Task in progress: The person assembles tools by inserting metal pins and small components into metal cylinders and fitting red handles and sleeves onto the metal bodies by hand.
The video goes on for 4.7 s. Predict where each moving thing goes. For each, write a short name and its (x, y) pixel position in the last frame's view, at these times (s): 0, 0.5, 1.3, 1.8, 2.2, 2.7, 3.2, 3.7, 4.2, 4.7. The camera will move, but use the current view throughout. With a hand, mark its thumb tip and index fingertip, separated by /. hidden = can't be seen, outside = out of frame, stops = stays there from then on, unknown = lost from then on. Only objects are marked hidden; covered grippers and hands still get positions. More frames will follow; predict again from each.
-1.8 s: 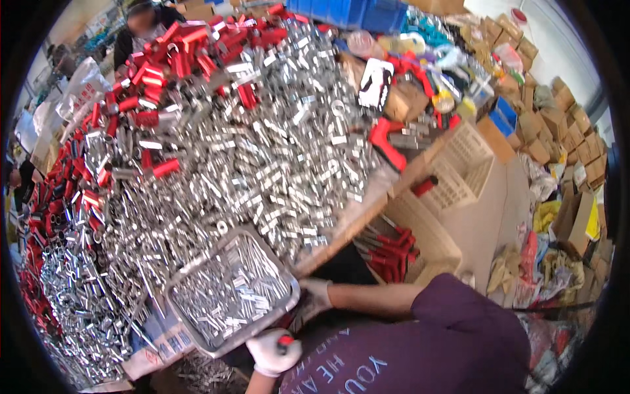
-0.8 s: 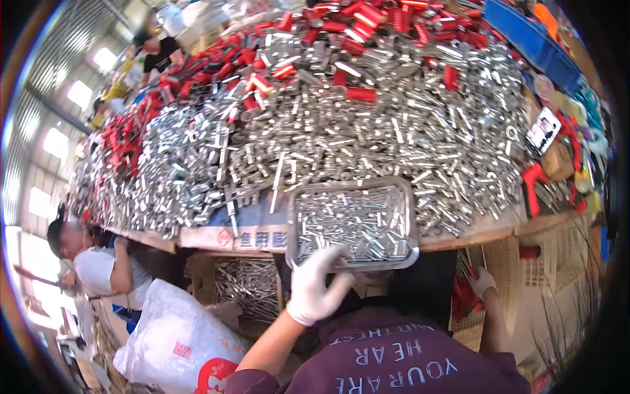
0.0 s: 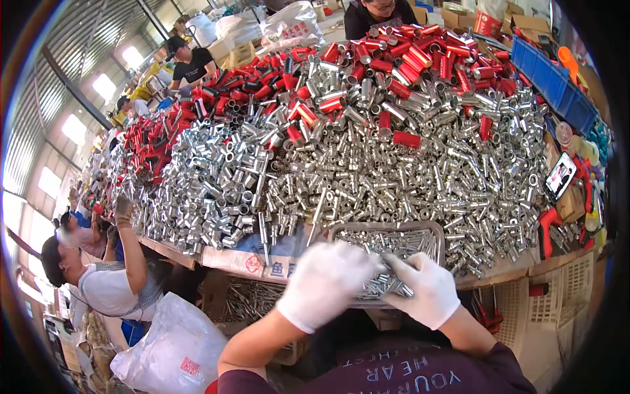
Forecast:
long metal pin: (384, 263) (435, 263) (452, 258) (451, 268) (475, 266) (504, 263) (487, 277) (418, 272) (463, 271) (421, 273)
slim metal cylinder: hidden hidden (380, 263) (403, 284) (419, 279) (471, 267) (443, 294) (404, 301) (411, 292) (397, 294)
left hand: (359, 270)/(369, 258) (296, 127)/(292, 127) (381, 272)/(378, 256) (411, 292)/(408, 285) (398, 289)/(403, 273) (369, 304)/(372, 291) (396, 328)/(399, 314) (420, 310)/(417, 305) (407, 302)/(410, 286) (406, 295)/(404, 278)
right hand: (394, 291)/(397, 260) (417, 271)/(419, 263) (433, 260)/(430, 253) (420, 276)/(410, 269) (430, 282)/(433, 267) (486, 263)/(480, 257) (451, 292)/(450, 282) (410, 292)/(407, 281) (433, 281)/(427, 273) (414, 278)/(402, 265)

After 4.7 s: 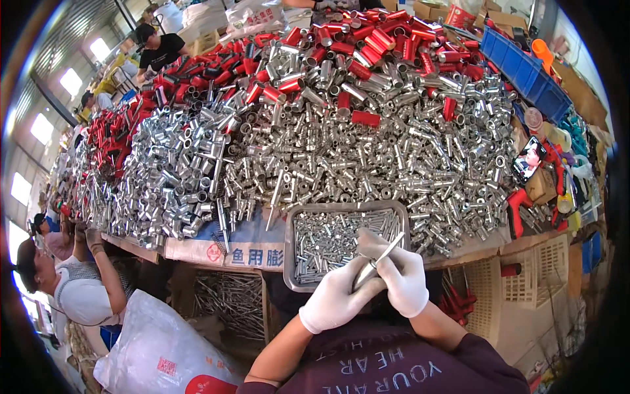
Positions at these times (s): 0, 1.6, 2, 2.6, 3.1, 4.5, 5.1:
long metal pin: (385, 253) (311, 215) (305, 217) (314, 220) (309, 220) (339, 216) (220, 77)
slim metal cylinder: (362, 277) (298, 241) (294, 240) (301, 244) (296, 243) (320, 233) (217, 89)
red sleeve: (365, 118) (365, 118) (356, 114) (352, 110) stops
left hand: (371, 277)/(368, 260) (306, 237)/(305, 235) (302, 237)/(303, 236) (309, 238)/(307, 235) (302, 241)/(303, 237) (329, 230)/(328, 242) (232, 82)/(230, 91)
right hand: (379, 259)/(365, 246) (352, 150)/(363, 140) (367, 123)/(376, 114) (416, 112)/(421, 108) (387, 179)/(382, 167) (368, 260)/(364, 242) (363, 262)/(362, 251)

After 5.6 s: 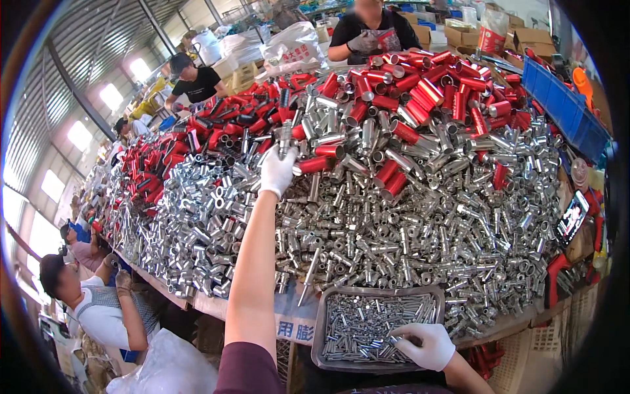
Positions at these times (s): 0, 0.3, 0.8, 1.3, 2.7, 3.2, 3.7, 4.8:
long metal pin: (285, 138) (273, 127) (230, 149) (298, 255) hidden hidden hidden hidden
slim metal cylinder: (283, 152) (269, 142) (274, 196) (287, 282) (393, 351) (379, 364) (383, 371) (364, 352)
wide metal tube: hidden hidden hidden hidden (442, 331) (422, 349) (405, 355) (388, 339)
left hand: (294, 148)/(289, 153) (282, 142)/(270, 140) (235, 165)/(226, 157) (323, 288)/(310, 274) (371, 361)/(375, 355) (394, 370)/(383, 349) (400, 373)/(395, 354) (380, 353)/(372, 343)
right hand: (397, 344)/(395, 335) (399, 343)/(397, 335) (396, 343)/(394, 331) (399, 340)/(420, 288) (471, 317)/(472, 308) (447, 333)/(440, 330) (410, 348)/(405, 348) (396, 336)/(396, 332)

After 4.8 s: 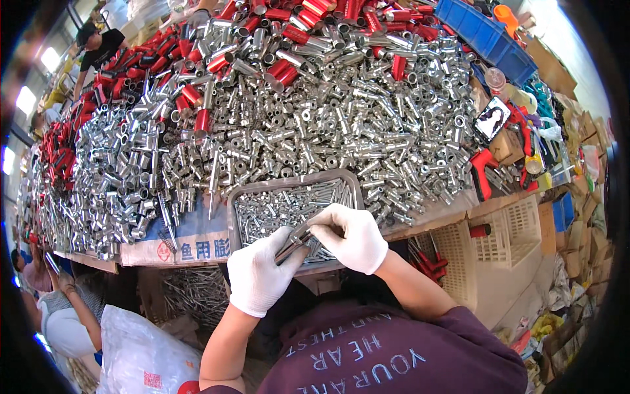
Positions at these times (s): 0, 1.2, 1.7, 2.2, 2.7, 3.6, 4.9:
slim metal cylinder: (285, 252) (292, 235) (319, 241) (346, 268) (347, 266) (351, 272) (345, 282)
wide metal tube: (307, 232) (324, 197) (340, 194) (324, 220) (327, 218) (324, 227) (323, 250)
red sleeve: (202, 120) (202, 120) (197, 118) (256, 179) (274, 209) (320, 178) (301, 221)
left hand: (304, 250)/(291, 241) (308, 231)/(295, 216) (198, 116)/(185, 111) (237, 161)/(254, 168) (264, 206)/(268, 196) (315, 190)/(314, 177) (152, 225)/(140, 225)
right hand: (315, 228)/(315, 224) (318, 206)/(300, 201) (348, 187)/(332, 181) (321, 210)/(307, 230) (331, 209)/(312, 233) (318, 231)/(317, 242) (306, 225)/(297, 246)

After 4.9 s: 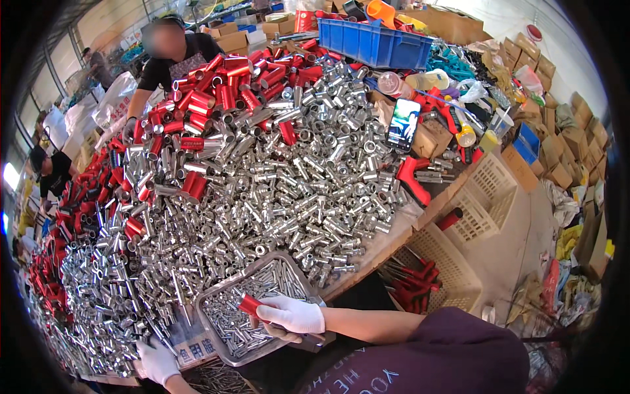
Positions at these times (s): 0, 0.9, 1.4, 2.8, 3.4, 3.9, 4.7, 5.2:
red sleeve: (253, 306) (250, 314) (257, 308) (273, 306) (262, 301) (290, 336) (293, 330) (290, 330)
small metal fitting: hidden (239, 300) (249, 289) hidden hidden hidden hidden hidden
red and black pistol-grip handle: hidden hidden hidden (86, 162) (130, 213) (217, 291) (229, 294) (229, 289)
left hand: (150, 340)/(141, 341) (231, 297)/(235, 289) (237, 293)/(244, 274) (87, 166)/(85, 164) (129, 220)/(110, 183) (222, 296)/(197, 264) (239, 297)/(212, 273) (240, 291)/(221, 275)
right hand: (256, 310)/(261, 326) (262, 313)/(262, 323) (269, 308)/(266, 320) (283, 318)/(278, 336) (260, 317)/(259, 320) (284, 349)/(283, 330) (287, 340)/(292, 322) (284, 340)/(287, 318)

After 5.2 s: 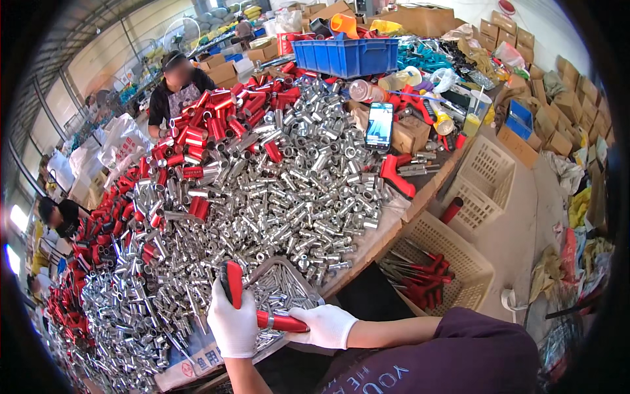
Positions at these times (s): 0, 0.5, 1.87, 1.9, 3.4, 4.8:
slim metal cylinder: hidden (350, 345) (334, 366) (333, 369) hidden (252, 333)
wide metal tube: hidden hidden hidden hidden (291, 342) (273, 315)
red sleeve: (289, 324) (290, 329) (278, 337) (276, 337) (258, 338) (307, 277)
red and black pistol-grip handle: (233, 293) (235, 292) (222, 287) (226, 284) (206, 287) (327, 263)
left hand: (243, 293)/(226, 281) (249, 296)/(238, 288) (194, 296)/(227, 300) (196, 296)/(230, 302) (189, 306)/(218, 277) (253, 339)/(232, 320)
right hand: (289, 337)/(292, 318) (287, 342)/(292, 345) (275, 352)/(270, 356) (281, 355)/(273, 365) (284, 364)/(295, 359) (278, 297)/(267, 306)

